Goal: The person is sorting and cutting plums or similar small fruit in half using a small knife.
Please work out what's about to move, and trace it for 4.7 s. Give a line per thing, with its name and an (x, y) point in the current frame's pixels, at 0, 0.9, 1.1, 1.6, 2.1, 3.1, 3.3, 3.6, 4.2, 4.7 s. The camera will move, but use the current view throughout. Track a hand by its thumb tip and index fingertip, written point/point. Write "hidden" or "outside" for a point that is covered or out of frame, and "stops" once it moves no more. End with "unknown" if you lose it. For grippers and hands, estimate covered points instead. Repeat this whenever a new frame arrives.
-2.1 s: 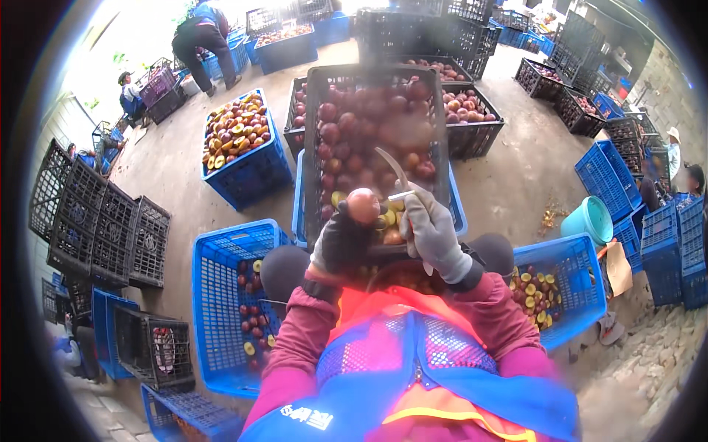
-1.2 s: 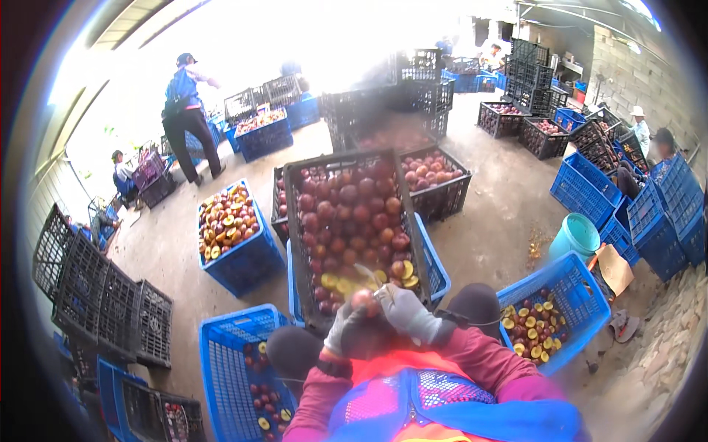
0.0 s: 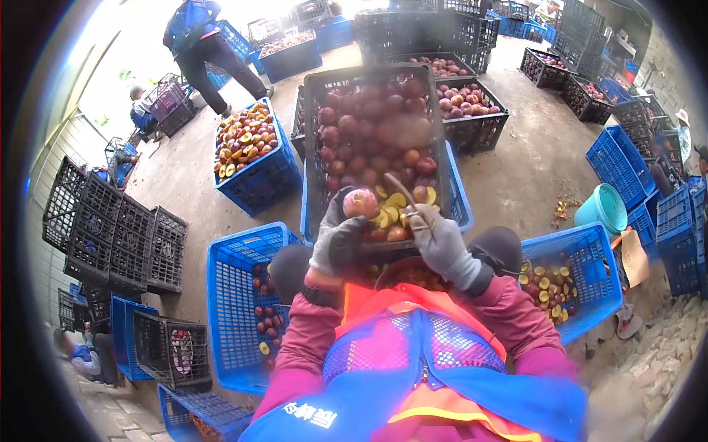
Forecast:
small curved knife with red handle: (410, 203) (403, 227) hidden hidden hidden (414, 226) (380, 237) (358, 252) (379, 233) (430, 231)
red plum: (361, 204) (381, 212) (390, 204) (449, 216) (465, 219) (405, 236) (377, 239) (354, 256) (338, 245) (353, 234)
plum half: hidden hidden hidden hidden hidden hidden hidden hidden (394, 221) (425, 222)
left hand: (364, 219)/(357, 190) (384, 219)/(376, 204) (389, 209)/(392, 204) (456, 214)/(444, 204) (472, 217)/(461, 214) (395, 227)/(403, 224) (366, 228)/(380, 229) (357, 256)/(361, 257) (334, 235)/(353, 234) (355, 235)/(362, 226)
right hand: (414, 221)/(415, 213) (394, 243)/(402, 237) (401, 244)/(409, 238) (452, 252)/(456, 245) (476, 263)/(477, 247) (391, 237)/(394, 232) (361, 247)/(373, 239) (344, 257)/(356, 252) (380, 200)/(363, 216) (424, 214)/(417, 220)

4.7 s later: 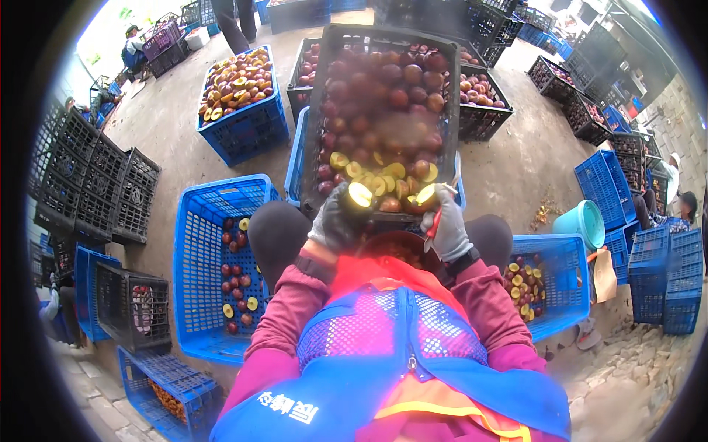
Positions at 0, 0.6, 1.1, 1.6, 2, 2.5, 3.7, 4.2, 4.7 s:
small curved knife with red handle: (441, 207) (488, 199) (506, 214) (488, 210) (450, 169) (427, 189) (425, 205) (401, 224) hidden
red plum: (358, 197) (295, 204) hidden hidden hidden hidden hidden hidden hidden
red plum: hidden hidden hidden hidden (427, 171) (405, 199) (366, 193) (371, 203) (374, 206)
left hand: (363, 198)/(370, 190) (316, 194)/(309, 187) (432, 138)/(421, 128) (436, 130)/(423, 124) (419, 162)/(432, 162) (397, 191)/(416, 185) (389, 205)/(382, 190) (342, 192)/(377, 191) (363, 197)/(376, 198)
right hand: (438, 188)/(428, 193) (482, 188)/(475, 192) (502, 202)/(494, 208) (486, 207)/(474, 209) (452, 177)/(439, 170) (428, 200)/(416, 196) (425, 223)/(431, 207) (401, 242)/(402, 224) (385, 245)/(395, 243)

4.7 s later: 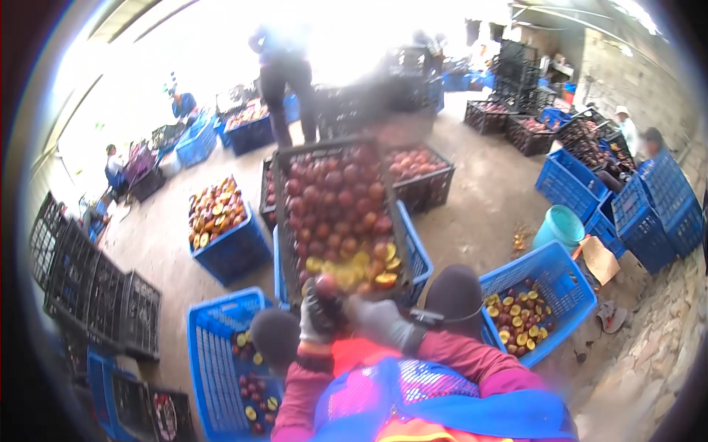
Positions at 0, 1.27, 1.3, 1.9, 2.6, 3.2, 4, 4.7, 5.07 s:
small curved knife with red handle: hidden (376, 271) (374, 272) (382, 272) (390, 271) (430, 256) (423, 260) (346, 231) (330, 246)
red plum: (327, 286) (363, 287) (362, 288) (368, 281) (375, 274) hidden hidden hidden hidden
red plum: hidden hidden hidden hidden hidden hidden hidden (312, 245) (322, 259)
left hand: (317, 282)/(329, 281) (355, 284)/(361, 283) (353, 285)/(361, 285) (379, 325)/(378, 317) (330, 261)/(324, 260) (292, 259)/(279, 248) (394, 227)/(382, 208) (321, 257)/(314, 235) (333, 272)/(319, 246)
right hand: (348, 313)/(355, 310) (363, 284)/(360, 283) (361, 285)/(358, 284) (354, 308)/(370, 295) (378, 263)/(374, 275) (428, 248)/(421, 249) (424, 264)/(415, 266) (350, 243)/(339, 236) (331, 258)/(328, 239)

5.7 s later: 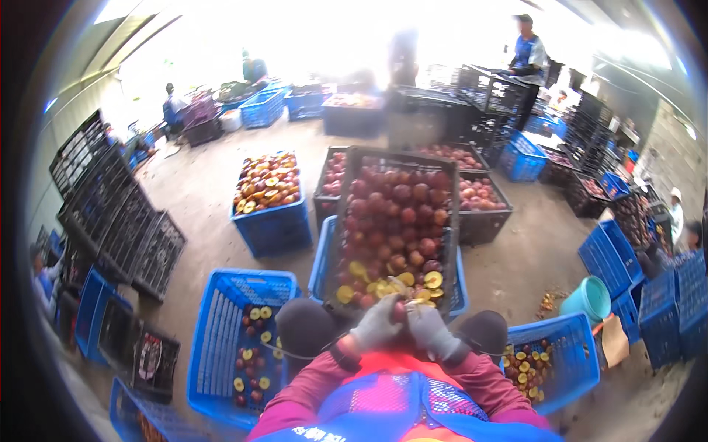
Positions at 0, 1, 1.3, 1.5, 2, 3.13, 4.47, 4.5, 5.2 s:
small curved knife with red handle: (408, 299) (406, 303) (405, 305) (399, 307) (398, 309) (413, 316) (475, 312) (476, 313) (479, 321)
red plum: (398, 311) (385, 283) (395, 289) (385, 283) (388, 291) (409, 319) hidden hidden hidden
left hand: (402, 320)/(402, 297) (379, 287)/(383, 271) (396, 293)/(397, 279) (372, 278)/(390, 280) (384, 289)/(389, 293) (413, 326)/(416, 320) (429, 269)/(427, 256) (430, 270)/(426, 259) (426, 257)/(417, 252)
right hand: (407, 305)/(406, 306) (407, 312)/(407, 299) (405, 314)/(407, 302) (401, 316)/(404, 305) (398, 318)/(403, 304) (404, 315)/(409, 312) (477, 303)/(467, 303) stops

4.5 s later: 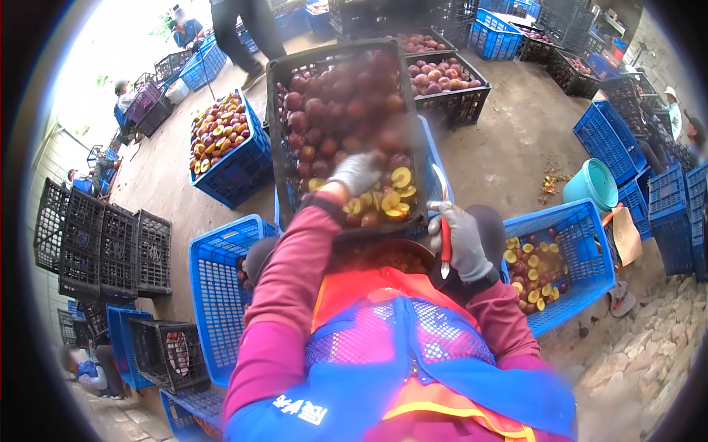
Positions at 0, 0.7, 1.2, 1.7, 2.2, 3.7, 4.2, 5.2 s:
small curved knife with red handle: (445, 219) (448, 230) (355, 204) (355, 213) (361, 217) (345, 240) (357, 247) (369, 223)
red plum: hidden hidden (330, 215) (337, 229) (343, 230) (319, 222) (336, 230) (363, 236)
left hand: (378, 171)/(373, 159) (370, 156)/(361, 153) (314, 212)/(339, 209) (321, 221)/(343, 218) (346, 228)/(354, 226) (306, 213)/(317, 210) (320, 222)/(334, 231) (339, 231)/(350, 224)
right hand: (444, 207)/(431, 208) (443, 207)/(432, 206) (358, 213)/(349, 199) (355, 224)/(350, 208) (358, 226)/(361, 227) (346, 252)/(353, 243) (360, 258)/(363, 230) (347, 235)/(352, 231)

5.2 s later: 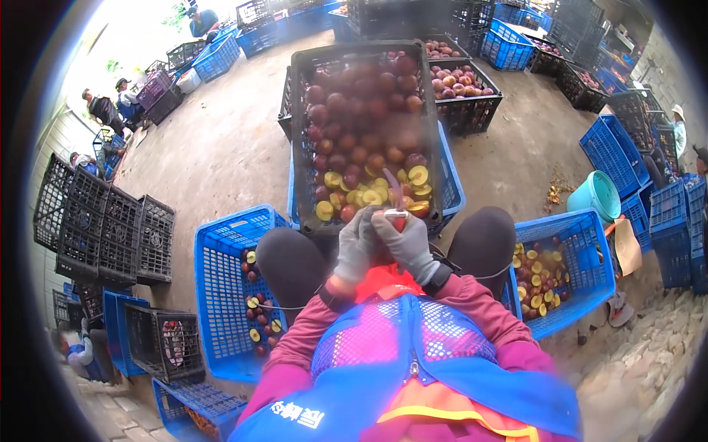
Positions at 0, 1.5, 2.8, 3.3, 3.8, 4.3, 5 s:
small curved knife with red handle: (398, 208) (467, 194) (392, 189) (386, 198) (383, 194) (393, 189) (380, 214)
red plum: hidden hidden (372, 197) (371, 209) (367, 205) (334, 189) (358, 200)
left hand: (369, 214)/(378, 209) (313, 192)/(301, 176) (350, 186)/(382, 188) (361, 196)/(378, 202) (356, 198)/(373, 200) (337, 196)/(340, 178) (355, 199)/(365, 190)
right hand: (377, 218)/(380, 216) (469, 186)/(457, 184) (391, 199)/(388, 182) (386, 204)/(383, 199) (381, 194)/(377, 208) (391, 202)/(392, 191) (376, 223)/(382, 215)

